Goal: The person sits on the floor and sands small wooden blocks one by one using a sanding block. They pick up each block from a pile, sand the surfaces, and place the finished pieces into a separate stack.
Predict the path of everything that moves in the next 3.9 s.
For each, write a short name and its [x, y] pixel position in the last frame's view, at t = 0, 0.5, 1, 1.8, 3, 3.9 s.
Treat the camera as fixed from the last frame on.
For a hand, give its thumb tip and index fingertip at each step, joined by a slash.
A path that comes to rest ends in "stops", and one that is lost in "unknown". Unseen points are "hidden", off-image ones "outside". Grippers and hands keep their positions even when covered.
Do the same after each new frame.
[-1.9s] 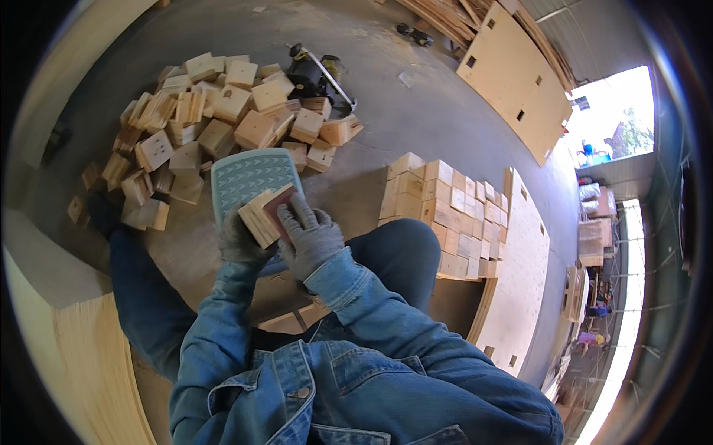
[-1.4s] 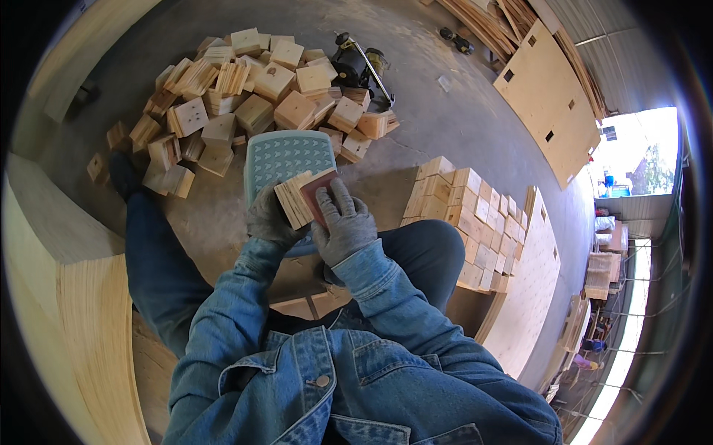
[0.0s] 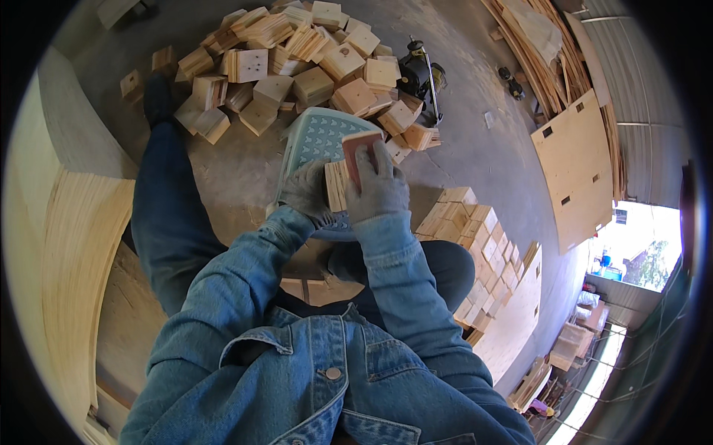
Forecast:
red-brown sanding block: [363, 158] [377, 215] [361, 149] [365, 146] [379, 211] [369, 206]
right hand: [353, 183]/[364, 152] [366, 240]/[378, 209] [351, 174]/[364, 143] [355, 169]/[367, 138] [365, 235]/[381, 204] [359, 233]/[372, 200]

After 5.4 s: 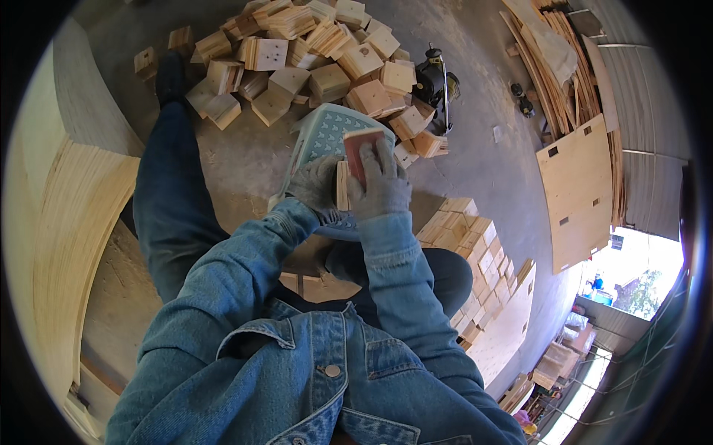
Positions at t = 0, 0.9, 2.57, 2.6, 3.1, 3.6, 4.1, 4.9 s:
layered plywood block: [348, 186] [344, 191] [341, 176] [343, 176] [338, 169] [337, 175] [342, 179] [345, 181]
red-brown sanding block: [364, 155] [357, 163] [392, 177] [392, 178] [381, 172] [385, 184] [396, 186] [372, 139]
left hand: [347, 191]/[341, 162] [352, 195]/[350, 164] [331, 197]/[315, 153] [330, 194]/[315, 154] [327, 181]/[319, 154] [324, 205]/[313, 162] [354, 201]/[347, 167] [349, 199]/[341, 156]
right hand: [353, 180]/[366, 147] [347, 190]/[359, 160] [387, 200]/[398, 175] [385, 200]/[395, 174] [373, 198]/[380, 172] [378, 210]/[385, 183] [385, 214]/[398, 185] [360, 159]/[373, 132]

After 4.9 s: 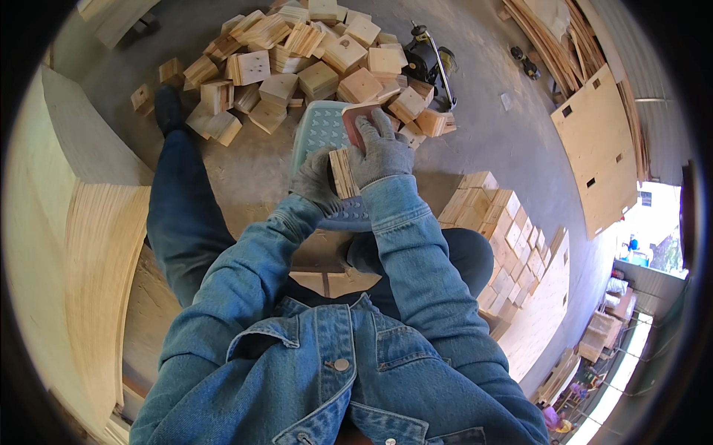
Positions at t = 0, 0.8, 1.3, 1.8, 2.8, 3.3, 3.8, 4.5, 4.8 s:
red-brown sanding block: [361, 127] [367, 140] [372, 203] [360, 127] [359, 149] [368, 176] [374, 189] [357, 137] [374, 209]
right hand: [352, 149]/[360, 120] [359, 164]/[366, 134] [363, 232]/[369, 202] [349, 151]/[358, 121] [346, 177]/[356, 144] [358, 200]/[365, 168] [360, 212]/[369, 181] [343, 162]/[355, 132] [362, 234]/[369, 206]

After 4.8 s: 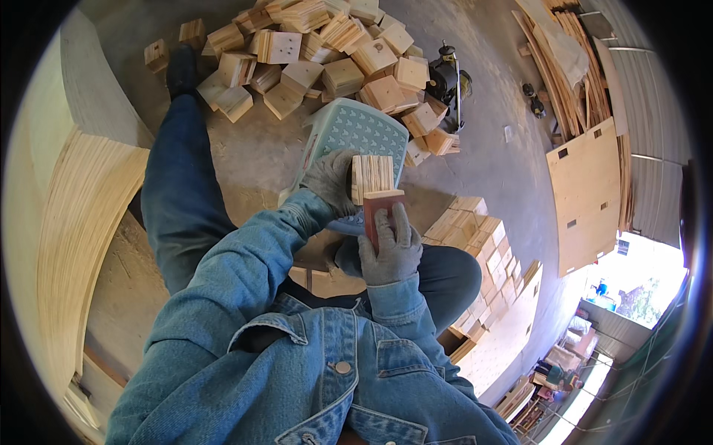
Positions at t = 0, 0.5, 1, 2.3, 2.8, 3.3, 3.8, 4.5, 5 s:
layered plywood block: [372, 177] [361, 179] [373, 177] [358, 183] [373, 177] [363, 180] [372, 176] [370, 180] [360, 173]
red-brown sanding block: [384, 218] [386, 137] [386, 217] [376, 131] [385, 219] [389, 139] [386, 217] [421, 188] [396, 184]
left hand: [368, 198]/[361, 155] [362, 195]/[360, 155] [368, 201]/[359, 155] [364, 196]/[360, 156] [369, 199]/[361, 156] [361, 196]/[357, 155] [368, 201]/[360, 156] [362, 199]/[358, 154] [350, 199]/[328, 151]
right hand: [367, 240]/[381, 214] [369, 156]/[384, 129] [368, 240]/[383, 213] [362, 153]/[375, 125] [368, 245]/[383, 216] [374, 161]/[388, 132] [370, 242]/[385, 214] [412, 192]/[431, 170] [389, 198]/[404, 175]

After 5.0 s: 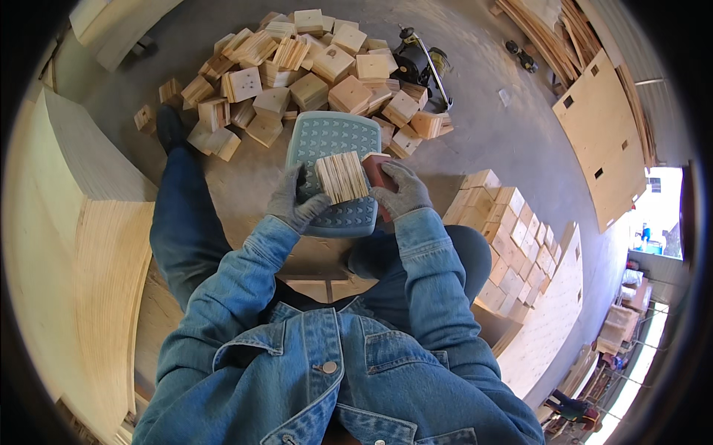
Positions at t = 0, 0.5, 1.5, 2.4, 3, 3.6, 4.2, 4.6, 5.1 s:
red-brown sanding block: [379, 178] [375, 165] [371, 176] [369, 176] [369, 175] [375, 174] [356, 192] [354, 152] [357, 185]
left hand: [330, 203]/[302, 165] [341, 191]/[325, 161] [340, 197]/[336, 182] [334, 200]/[337, 182] [336, 195]/[334, 180] [316, 213]/[295, 164] [346, 198]/[345, 163] [345, 192]/[329, 156] [349, 196]/[332, 157]
right hand: [375, 193]/[386, 167] [368, 188]/[376, 159] [367, 202]/[373, 171] [366, 202]/[373, 171] [366, 201]/[373, 170] [370, 197]/[380, 167] [350, 223]/[352, 192] [346, 180]/[352, 148] [349, 207]/[352, 177]

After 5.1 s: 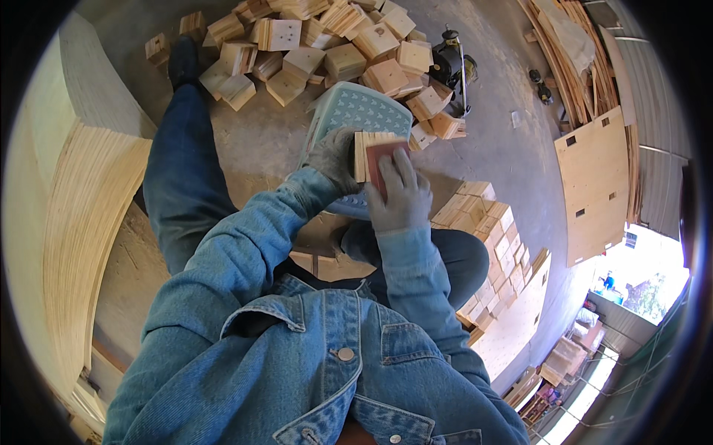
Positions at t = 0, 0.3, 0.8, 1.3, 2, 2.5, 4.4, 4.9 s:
red-brown sanding block: [388, 168] [387, 128] [377, 165] [379, 174] [383, 120] [390, 180] [403, 149] [408, 187]
right hand: [374, 188]/[385, 159] [372, 151]/[384, 123] [363, 190]/[371, 159] [363, 197]/[373, 167] [367, 142]/[379, 117] [375, 203]/[386, 175] [389, 174]/[401, 149] [390, 207]/[404, 179]

